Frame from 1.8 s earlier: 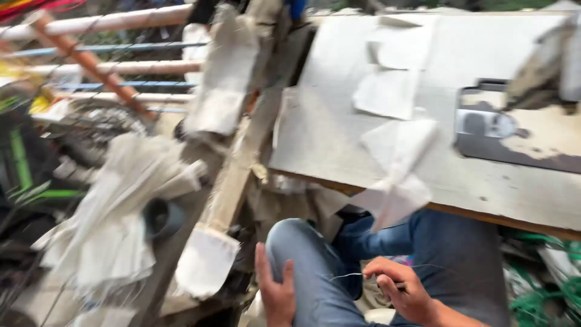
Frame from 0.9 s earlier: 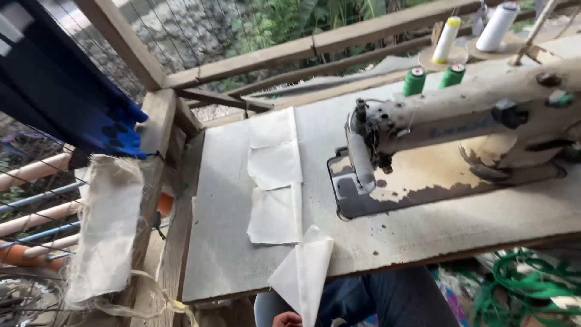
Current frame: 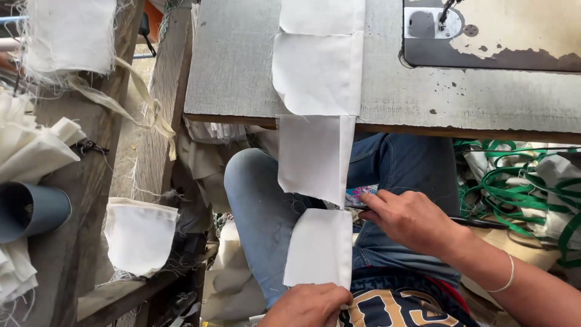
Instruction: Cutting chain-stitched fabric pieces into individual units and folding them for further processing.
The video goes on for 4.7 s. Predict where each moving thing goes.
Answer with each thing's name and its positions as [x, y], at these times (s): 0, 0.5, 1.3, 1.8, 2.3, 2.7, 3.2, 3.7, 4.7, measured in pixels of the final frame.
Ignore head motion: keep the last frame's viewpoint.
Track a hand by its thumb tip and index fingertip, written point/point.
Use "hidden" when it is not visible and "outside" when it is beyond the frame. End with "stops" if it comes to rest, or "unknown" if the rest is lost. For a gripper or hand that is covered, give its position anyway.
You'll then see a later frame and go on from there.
chain of stitched white fabric pieces: [318, 127] [321, 76] [323, 89] [310, 92] [288, 100] [291, 142] [289, 141] [298, 88] [309, 103]
bunch of white fabric pieces: hidden [302, 268] [268, 178] [280, 172] [239, 258] [262, 285] [261, 286] [272, 269] [246, 198]
small dark thread snips: [360, 207] [365, 203] [359, 207] [333, 263] [343, 225] [326, 205] [321, 201] [329, 203] [297, 288]
left hand: [340, 312]/[351, 308] [275, 290]/[289, 275] [280, 185]/[272, 161] [335, 197]/[327, 178] [276, 268]/[282, 265] [289, 311]/[295, 302] [292, 309]/[300, 300] [265, 313]/[274, 310] [274, 223]/[273, 216]
right hand: [366, 215]/[361, 197] [360, 213]/[376, 202] [341, 211]/[348, 197] [320, 254]/[322, 243] [344, 235]/[343, 231] [335, 213]/[348, 216] [325, 208]/[330, 199] [335, 214]/[349, 214] [284, 278]/[300, 275]

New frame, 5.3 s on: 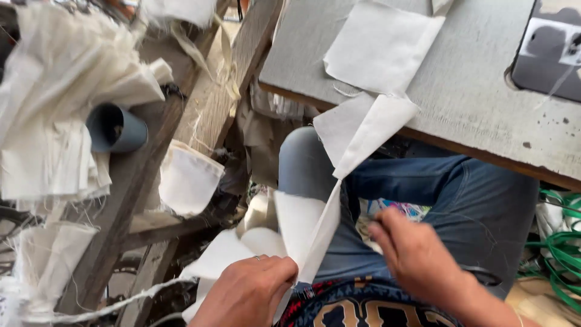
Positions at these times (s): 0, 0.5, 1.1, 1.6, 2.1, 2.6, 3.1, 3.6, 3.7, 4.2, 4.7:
chain of stitched white fabric pieces: [368, 123] [371, 125] [387, 70] [389, 111] [396, 103] [347, 99] [345, 106] [356, 129] [361, 128] [385, 114] [385, 114]
bunch of white fabric pieces: [231, 268] [266, 289] [228, 199] [315, 175] [304, 250] [232, 244] [269, 248] [279, 263] [281, 260] [300, 254] [289, 255]
small dark thread snips: [374, 214] [352, 219] [404, 159] [378, 257] [343, 264] [378, 245] [336, 234] [358, 197] [359, 197] [380, 201] [353, 206]
left hand: [285, 278]/[283, 287] [307, 317]/[303, 316] [236, 213]/[237, 211] [346, 198]/[337, 218] [367, 222]/[357, 210] [270, 253]/[266, 253] [289, 259]/[294, 259] [303, 299]/[308, 298] [305, 298]/[312, 296] [271, 286]/[278, 280] [276, 287]/[265, 276]
right hand: [371, 231]/[383, 236] [354, 225]/[358, 213] [376, 155]/[379, 171] [347, 256]/[340, 264] [319, 264]/[343, 284] [356, 257]/[364, 253] [312, 243]/[330, 246] [364, 206]/[373, 208] [365, 204]/[367, 196] [379, 213]/[398, 223] [322, 228]/[314, 168]

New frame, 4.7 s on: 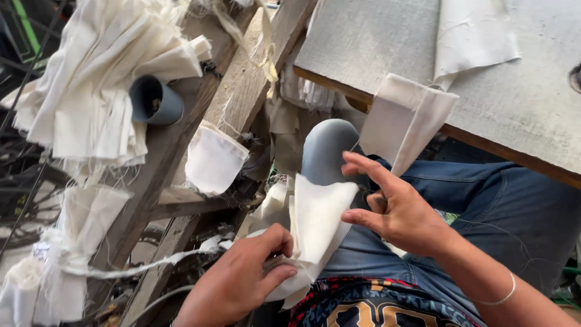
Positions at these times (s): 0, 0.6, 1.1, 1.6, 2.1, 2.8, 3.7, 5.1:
bunch of white fabric pieces: [309, 241] [298, 248] [298, 242] [301, 257] [306, 270] [316, 240] [333, 248] [314, 207]
small dark thread snips: [379, 200] [331, 234] [325, 216] [335, 232] [339, 240] [344, 218] [342, 205] [336, 223]
left hand: [293, 270]/[284, 258] [272, 256]/[275, 241] [268, 260]/[272, 231] [280, 260]/[281, 251] [296, 273]/[301, 260] [287, 263]/[310, 245] [309, 253]/[307, 241] [322, 243]/[313, 209]
right hand: [345, 218]/[344, 157] [326, 236]/[319, 232] [313, 234]/[304, 222] [319, 245]/[315, 238] [322, 265]/[314, 261] [331, 234]/[324, 224] [329, 230]/[325, 230] [348, 226]/[363, 229]

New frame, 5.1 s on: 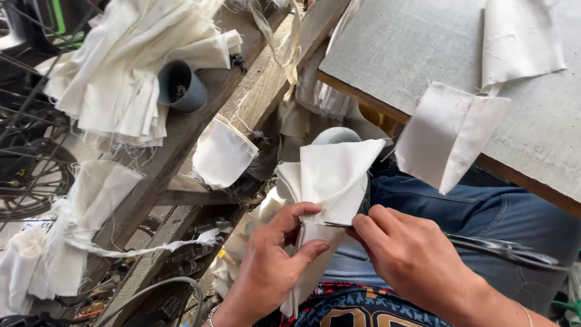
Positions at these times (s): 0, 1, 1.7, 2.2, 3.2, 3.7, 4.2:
bunch of white fabric pieces: [322, 209] [330, 216] [338, 237] [350, 241] [340, 227] [348, 236] [347, 237]
small dark thread snips: [341, 226] [341, 236] [352, 241] [404, 236] [393, 233] [353, 248] [358, 251]
left hand: [326, 245]/[321, 210] [340, 256]/[333, 224] [349, 262]/[345, 228] [331, 275]/[354, 252] [344, 263]/[341, 224] [352, 271]/[350, 230] [352, 277]/[349, 232]
right hand: [353, 231]/[367, 236] [371, 241]/[363, 244] [356, 244]/[351, 235] [377, 240]/[361, 222] [389, 247]/[393, 248] [366, 254]/[359, 243] [378, 256]/[371, 249]

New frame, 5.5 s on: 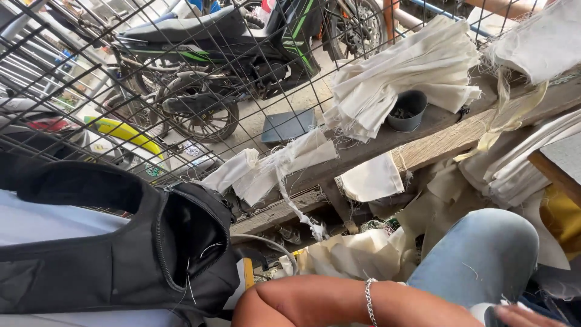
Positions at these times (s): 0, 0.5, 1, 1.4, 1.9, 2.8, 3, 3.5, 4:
bunch of white fabric pieces: hidden hidden [532, 306] [465, 309] [502, 321] outside outside [485, 326] outside

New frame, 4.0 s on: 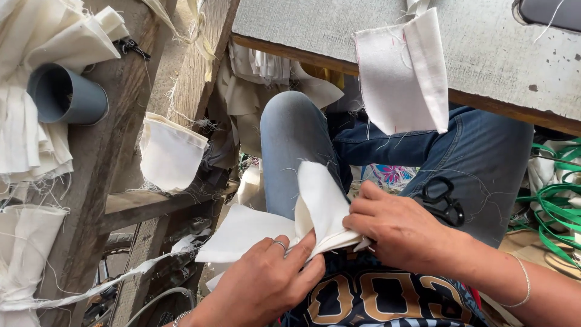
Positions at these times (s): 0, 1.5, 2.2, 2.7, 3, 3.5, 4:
bunch of white fabric pieces: [304, 227] [369, 244] [357, 226] [352, 222] [345, 215] [342, 208] [340, 204]
small dark thread snips: [365, 245] [360, 204] [375, 195] [402, 206] [409, 229] [398, 230] [380, 217]
left hand: [301, 262]/[310, 258] [358, 237]/[362, 237] [354, 226]/[345, 187] [333, 227]/[328, 218] [327, 218]/[319, 205] [326, 214]/[319, 196] [335, 222]/[320, 206]
right hand: [366, 227]/[359, 232] [358, 239]/[349, 231] [357, 224]/[348, 223] [372, 234]/[359, 231] [363, 228]/[368, 229] [358, 218]/[369, 208] [354, 207]/[355, 208]

